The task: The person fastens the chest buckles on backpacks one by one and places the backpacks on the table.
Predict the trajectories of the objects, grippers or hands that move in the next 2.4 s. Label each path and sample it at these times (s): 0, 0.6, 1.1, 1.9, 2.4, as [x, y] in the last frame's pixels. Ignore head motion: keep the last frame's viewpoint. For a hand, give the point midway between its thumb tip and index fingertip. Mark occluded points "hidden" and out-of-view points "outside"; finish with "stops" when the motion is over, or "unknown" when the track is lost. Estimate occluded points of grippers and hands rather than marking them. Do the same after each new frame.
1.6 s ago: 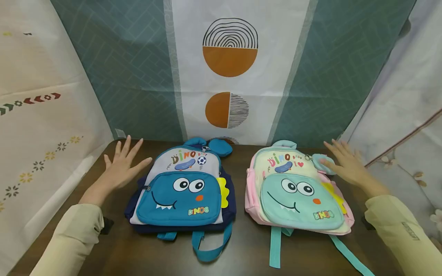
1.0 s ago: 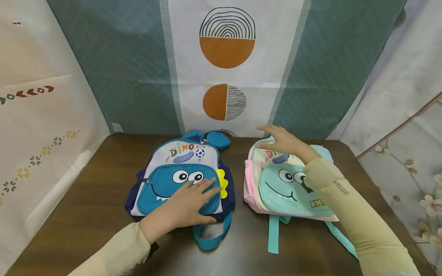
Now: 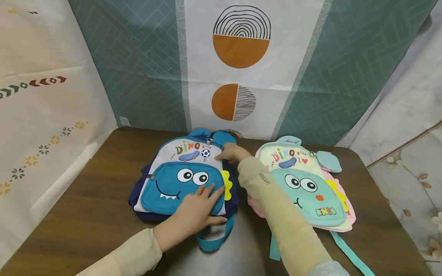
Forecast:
blue dinosaur backpack: [185, 180] [184, 176] [190, 160] [185, 173] [177, 170]
left hand: [223, 205] [203, 161] [195, 161] [154, 155] [136, 169]
right hand: [217, 154] [211, 139] [186, 133] [162, 177] [209, 125]

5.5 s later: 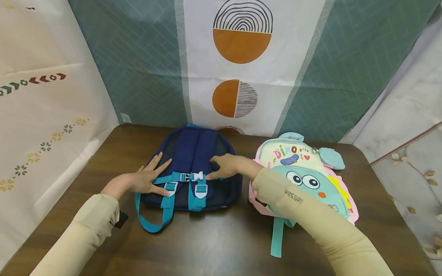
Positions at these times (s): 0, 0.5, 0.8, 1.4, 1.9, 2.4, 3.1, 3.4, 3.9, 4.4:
left hand: [169, 176] [188, 177] [188, 178] [183, 177] [182, 176] [179, 172] [179, 173] [178, 175] [178, 172] [182, 175]
right hand: [206, 172] [193, 176] [194, 180] [185, 181] [185, 179] [187, 174] [185, 175] stops

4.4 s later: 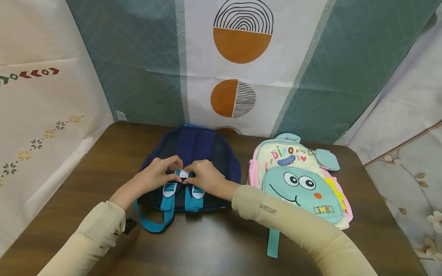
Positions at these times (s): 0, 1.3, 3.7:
pink and mint dinosaur backpack: [299, 182] [301, 184] [342, 156]
left hand: [180, 175] [255, 169] [270, 157]
right hand: [181, 177] [254, 212] unknown

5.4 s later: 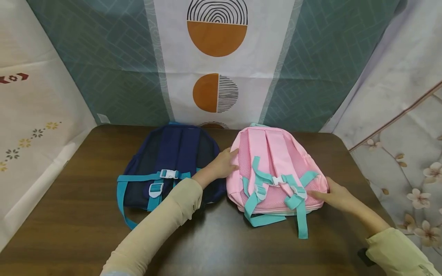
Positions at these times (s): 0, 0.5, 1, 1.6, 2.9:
left hand: [237, 158] [253, 158] [273, 180] [274, 182] [274, 177]
right hand: [313, 186] [314, 178] [284, 174] [281, 182] [283, 180]

